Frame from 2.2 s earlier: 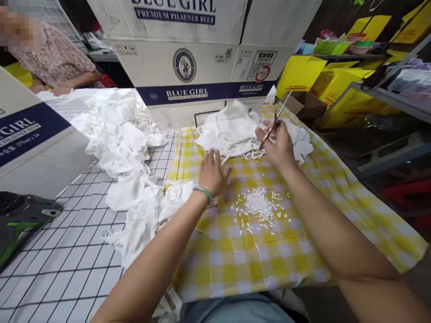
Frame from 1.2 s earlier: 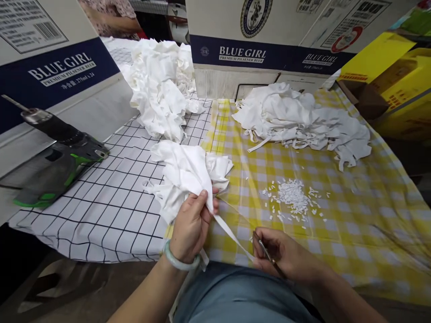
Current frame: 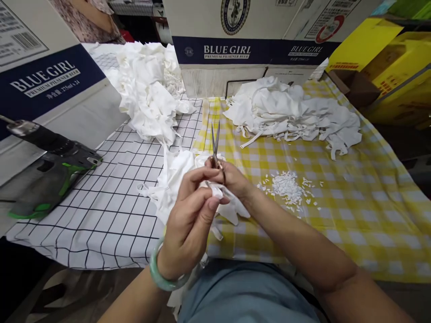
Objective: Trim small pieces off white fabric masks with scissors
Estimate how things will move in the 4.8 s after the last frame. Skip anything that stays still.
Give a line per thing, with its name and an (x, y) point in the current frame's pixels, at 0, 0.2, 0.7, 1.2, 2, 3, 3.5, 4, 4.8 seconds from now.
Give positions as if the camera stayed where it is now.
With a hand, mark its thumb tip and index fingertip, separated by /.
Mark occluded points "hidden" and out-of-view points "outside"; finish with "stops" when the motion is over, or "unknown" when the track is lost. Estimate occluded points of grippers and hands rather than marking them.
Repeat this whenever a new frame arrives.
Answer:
copper-handled scissors: (215, 157) (231, 174) (258, 207) (260, 208) (303, 201) (267, 130) (347, 74) (374, 200) (253, 205)
white fabric mask with straps: (226, 199) (230, 209) (229, 191) (231, 190) (243, 193) (215, 171) (250, 157) (265, 216) (229, 213)
left hand: (214, 196)/(230, 200) (218, 181)/(230, 195) (248, 195)/(256, 206) (255, 200)/(263, 209) (286, 194)/(289, 209) (187, 143)/(191, 151) (237, 217)/(254, 229) (204, 198)/(216, 190) (204, 201)/(205, 209)
right hand: (203, 175)/(212, 169) (217, 188)/(225, 186) (248, 225)/(268, 219) (255, 222)/(274, 220) (292, 205)/(301, 217) (242, 144)/(255, 140) (273, 106)/(291, 107) (314, 216)/(330, 205) (224, 217)/(239, 204)

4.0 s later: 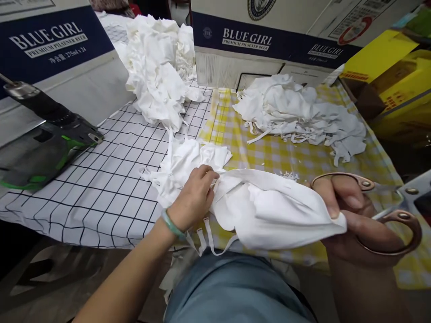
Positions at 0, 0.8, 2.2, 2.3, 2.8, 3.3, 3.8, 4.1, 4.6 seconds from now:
copper-handled scissors: (401, 202) (260, 199) (250, 183) (261, 187) (257, 201) (260, 202) (277, 204) (305, 202) (245, 219)
white fabric mask with straps: (273, 211) (233, 206) (240, 214) (243, 216) (250, 224) (252, 224) (250, 205) (258, 205) (239, 216)
left hand: (209, 188)/(222, 182) (210, 190)/(210, 199) (236, 172)/(247, 183) (238, 176)/(247, 187) (252, 189)/(257, 204) (255, 191)/(259, 207) (280, 193)/(283, 208) (294, 201)/(290, 216) (228, 218)/(238, 201)
right hand: (334, 213)/(346, 205) (230, 209)/(245, 198) (231, 196)/(234, 190) (241, 200)/(245, 193) (247, 220)/(265, 212) (248, 220)/(268, 215) (270, 214)/(289, 222) (291, 210)/(301, 222) (250, 228)/(250, 210)

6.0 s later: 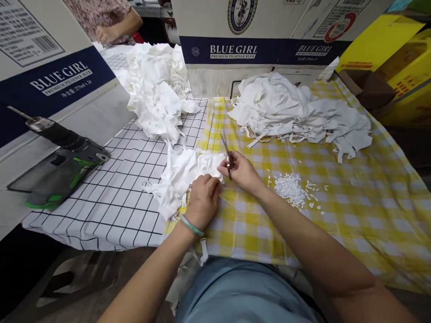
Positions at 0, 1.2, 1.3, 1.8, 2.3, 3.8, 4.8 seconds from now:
copper-handled scissors: (228, 157) (241, 150) (256, 162) (223, 181) (232, 183) (262, 212) (264, 212)
white fabric mask with straps: (205, 168) (208, 180) (210, 179) (209, 182) (205, 184) (228, 177) (231, 176)
left hand: (221, 185)/(221, 190) (210, 199)/(235, 203) (218, 202)/(237, 201) (211, 219)/(219, 228) (202, 209)/(206, 216) (253, 203)/(253, 216) (260, 201)/(265, 213)
right hand: (218, 171)/(227, 165) (217, 170)/(226, 167) (226, 175)/(237, 173) (223, 191)/(218, 189) (218, 205)/(215, 192) (250, 226)/(269, 224) (255, 221)/(275, 227)

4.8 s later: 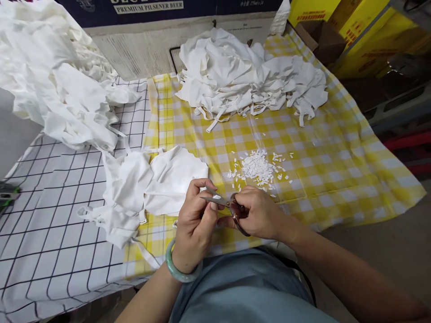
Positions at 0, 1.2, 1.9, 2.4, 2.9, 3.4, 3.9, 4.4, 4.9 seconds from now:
copper-handled scissors: (229, 205) (188, 209) (220, 150) (165, 183) (174, 182) (188, 179) (172, 201) (183, 205) (204, 184)
white fabric mask with straps: (175, 179) (175, 183) (199, 193) (135, 218) (153, 206) (159, 199) (158, 208) (156, 215) (176, 214)
left hand: (215, 200)/(222, 212) (158, 215)/(159, 213) (178, 209)/(183, 180) (92, 230)/(94, 251) (108, 253)/(115, 259) (162, 223)/(175, 225) (133, 215)/(153, 228) (159, 218)/(170, 241) (162, 204)/(180, 208)
right hand: (220, 219)/(242, 217) (186, 214)/(186, 205) (185, 188)/(210, 173) (142, 205)/(161, 188) (182, 187)/(169, 182) (171, 198)/(175, 189) (157, 230)/(168, 212) (166, 230)/(178, 226) (178, 215)/(198, 188)

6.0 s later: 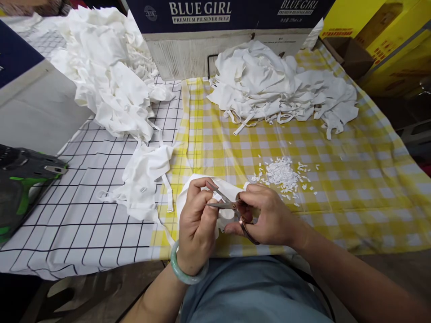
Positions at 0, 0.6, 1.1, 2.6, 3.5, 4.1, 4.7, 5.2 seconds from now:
copper-handled scissors: (234, 206) (234, 206) (249, 205) (249, 130) (202, 200) (195, 144) (223, 177) (251, 203)
white fabric mask with straps: (212, 199) (211, 198) (207, 199) (255, 59) hidden hidden hidden hidden
white fabric mask with straps: (143, 179) (143, 179) (143, 179) (145, 168) (199, 176) (193, 186) (202, 185) (209, 178)
left hand: (215, 200)/(223, 214) (217, 200)/(229, 211) (236, 200)/(245, 210) (170, 162)/(170, 149) (173, 207)/(175, 210) (182, 220)/(195, 223) (190, 182)/(206, 197) (234, 195)/(245, 206)
right hand: (225, 227)/(247, 218) (225, 226)/(248, 219) (240, 219)/(264, 223) (237, 144)/(249, 139) (188, 217)/(193, 195) (175, 175)/(189, 163) (202, 191)/(213, 184) (240, 221)/(261, 217)

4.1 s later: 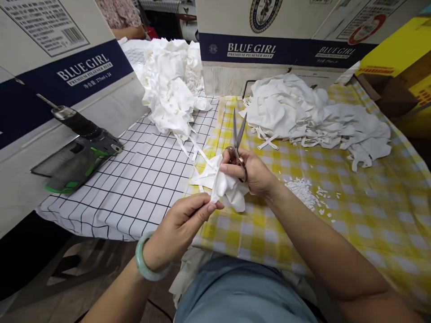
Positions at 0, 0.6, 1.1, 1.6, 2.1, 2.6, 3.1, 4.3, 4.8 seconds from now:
copper-handled scissors: (236, 149) (248, 181) (267, 211) (268, 212) (268, 211) (294, 224) (304, 211) (332, 224) (310, 224)
white fabric mask with straps: (222, 182) (233, 180) (247, 177) (249, 175) (250, 175) (266, 182) (256, 182) (247, 205) (246, 204)
left hand: (215, 204)/(223, 211) (225, 177)/(235, 192) (256, 198)/(263, 210) (258, 201)/(265, 209) (259, 202)/(266, 210) (288, 208)/(292, 221) (259, 205)/(264, 212) (214, 197)/(214, 202) (222, 210)/(222, 216)
right hand: (219, 168)/(226, 163) (230, 188)/(238, 186) (256, 224)/(276, 225) (256, 224)/(276, 226) (256, 223)/(278, 228) (282, 226)/(304, 243) (277, 218)/(286, 219) (288, 242)/(300, 233) (279, 240)/(285, 229)

